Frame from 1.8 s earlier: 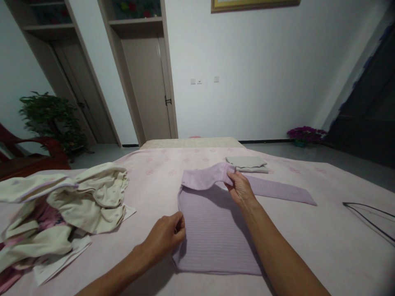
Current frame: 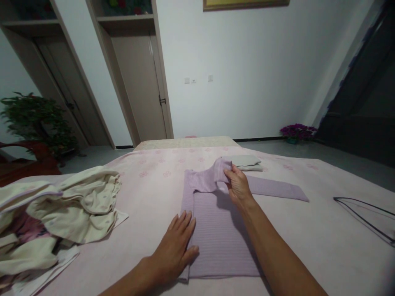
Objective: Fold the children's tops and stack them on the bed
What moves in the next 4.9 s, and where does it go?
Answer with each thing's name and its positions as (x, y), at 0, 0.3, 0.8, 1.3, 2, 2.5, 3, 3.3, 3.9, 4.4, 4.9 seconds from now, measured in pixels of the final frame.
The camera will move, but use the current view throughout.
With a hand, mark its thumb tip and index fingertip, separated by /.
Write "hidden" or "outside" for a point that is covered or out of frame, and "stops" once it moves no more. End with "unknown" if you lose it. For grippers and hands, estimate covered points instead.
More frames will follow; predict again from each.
lilac long-sleeved children's top: (213, 217) (213, 217) (215, 206) (216, 206) (215, 209) stops
left hand: (196, 244)/(197, 218) (188, 214)/(193, 213) (190, 177)/(191, 171) unknown
right hand: (222, 171)/(223, 162) (198, 199)/(187, 193) (193, 227)/(181, 226) (193, 243)/(185, 241) (194, 236)/(186, 236) (197, 235)/(187, 234) (199, 247)/(190, 246) (199, 249)/(191, 249) (200, 250)/(191, 249) (200, 251)/(191, 250) (206, 263)/(201, 266)

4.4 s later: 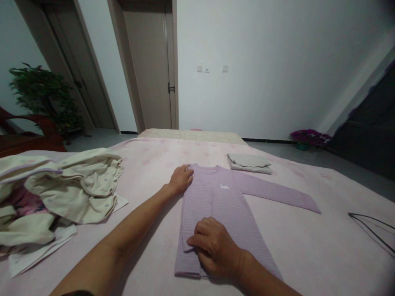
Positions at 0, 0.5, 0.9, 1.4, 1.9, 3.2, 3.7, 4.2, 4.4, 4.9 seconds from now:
left hand: (192, 177)/(194, 172) (198, 183)/(198, 173) (194, 176)/(195, 173) (199, 175)/(196, 167) (182, 206)/(187, 208) (192, 221)/(192, 220) (195, 255)/(201, 238) (190, 267)/(190, 267) (182, 253)/(181, 258) (188, 261)/(189, 264)
right hand: (200, 251)/(190, 248) (205, 265)/(200, 267) (200, 247)/(189, 242) (194, 252)/(184, 229) (200, 230)/(195, 229) (209, 220)/(203, 220) (205, 229)/(197, 223) (202, 250)/(193, 245) (199, 254)/(191, 252) (199, 242)/(199, 248)

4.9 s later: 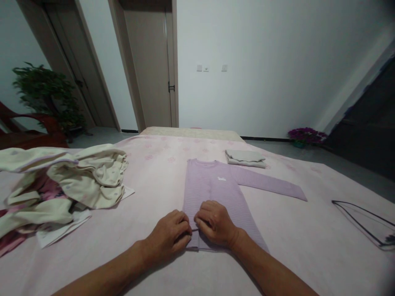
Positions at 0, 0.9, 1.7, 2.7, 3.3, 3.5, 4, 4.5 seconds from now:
lilac long-sleeved children's top: (216, 194) (216, 196) (216, 196) (214, 204) (216, 204) (219, 204) (219, 206) (214, 205)
left hand: (189, 234)/(190, 237) (199, 173)/(194, 165) (189, 165)/(189, 163) (204, 186)/(201, 175) (208, 182)/(210, 175) (221, 173)/(223, 172) (213, 168)/(213, 168) (202, 158)/(201, 157)
right hand: (198, 220)/(199, 226) (191, 231)/(185, 214) (193, 233)/(186, 218) (285, 186)/(287, 180) (270, 175)/(269, 173) (241, 171)/(239, 167) (252, 212)/(251, 207) (240, 221)/(234, 206)

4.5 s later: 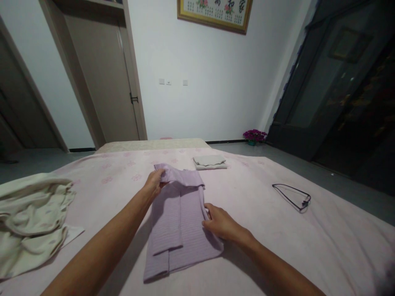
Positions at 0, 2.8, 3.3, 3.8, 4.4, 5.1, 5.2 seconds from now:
lilac long-sleeved children's top: (183, 215) (176, 206) (177, 207) (177, 206) (179, 209) (179, 215) (179, 215)
left hand: (167, 170)/(166, 170) (196, 235)/(200, 231) (199, 243)/(198, 240) (203, 247)/(200, 246) (176, 191)/(176, 185) (180, 204)/(180, 191) (179, 205)/(180, 192)
right hand: (207, 224)/(202, 211) (189, 173)/(188, 168) (190, 173)/(188, 170) (190, 174)/(189, 170) (190, 173)/(190, 170) (181, 184)/(182, 175) (182, 184)/(182, 176)

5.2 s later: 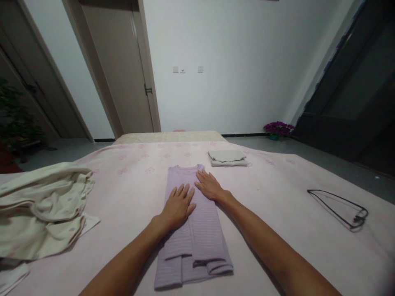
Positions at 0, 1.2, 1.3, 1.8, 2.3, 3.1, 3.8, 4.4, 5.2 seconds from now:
left hand: (194, 205)/(194, 191) (177, 239)/(184, 230) (175, 238)/(182, 230) (175, 248)/(183, 244) (183, 264)/(187, 260) (183, 259)/(188, 259) (185, 258)/(189, 250) (191, 241)/(192, 245) (194, 233)/(191, 237)
right hand: (196, 182)/(197, 173) (232, 277)/(224, 280) (230, 276)/(225, 282) (230, 278)/(222, 277) (208, 255)/(202, 256) (191, 188)/(187, 188) (197, 199)/(190, 198) (205, 255)/(198, 243) (207, 243)/(203, 235)

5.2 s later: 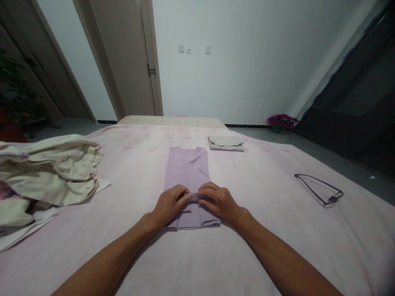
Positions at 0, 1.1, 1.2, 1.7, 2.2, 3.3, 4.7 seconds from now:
left hand: (190, 196)/(188, 199) (193, 199)/(192, 198) (192, 199)/(191, 199) (190, 197)/(190, 197) (192, 197)/(193, 196) (197, 205)/(195, 206) (171, 209)/(173, 204)
right hand: (201, 203)/(198, 197) (202, 198)/(206, 199) (202, 197)/(206, 198) (203, 194)/(202, 192) (202, 194)/(202, 195) (193, 162)/(189, 158) (188, 208)/(184, 204)

